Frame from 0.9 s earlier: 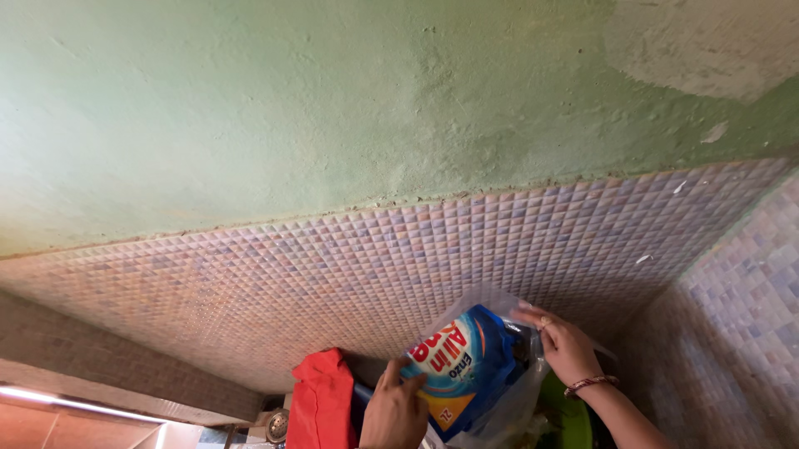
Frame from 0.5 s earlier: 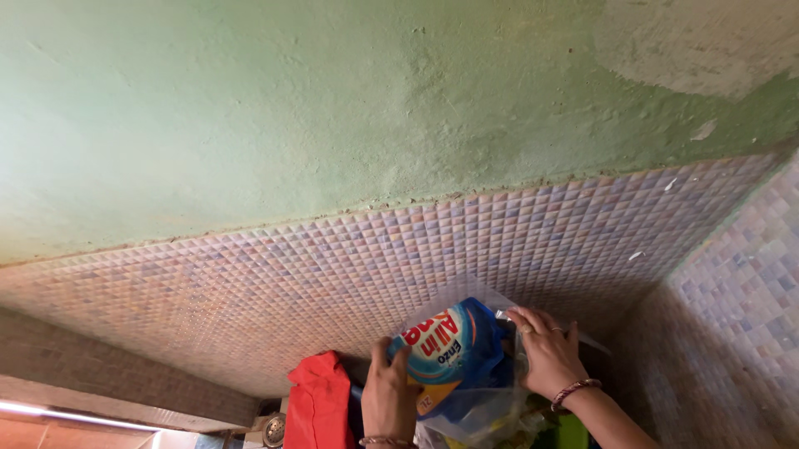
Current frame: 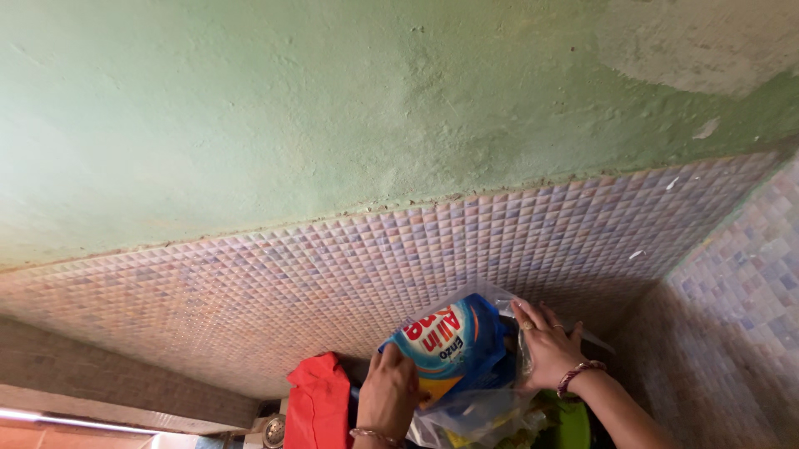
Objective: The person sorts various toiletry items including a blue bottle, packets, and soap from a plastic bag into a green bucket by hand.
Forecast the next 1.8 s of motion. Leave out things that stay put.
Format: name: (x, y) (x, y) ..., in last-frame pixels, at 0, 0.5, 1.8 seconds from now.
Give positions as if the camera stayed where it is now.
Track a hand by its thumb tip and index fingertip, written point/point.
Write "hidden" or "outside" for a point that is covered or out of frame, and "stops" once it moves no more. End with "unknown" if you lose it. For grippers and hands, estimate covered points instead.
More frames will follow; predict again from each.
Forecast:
clear plastic bag: (483, 395) (473, 388) (478, 370)
left hand: (429, 393)/(415, 375) (411, 385)/(410, 374) (506, 388)/(475, 353)

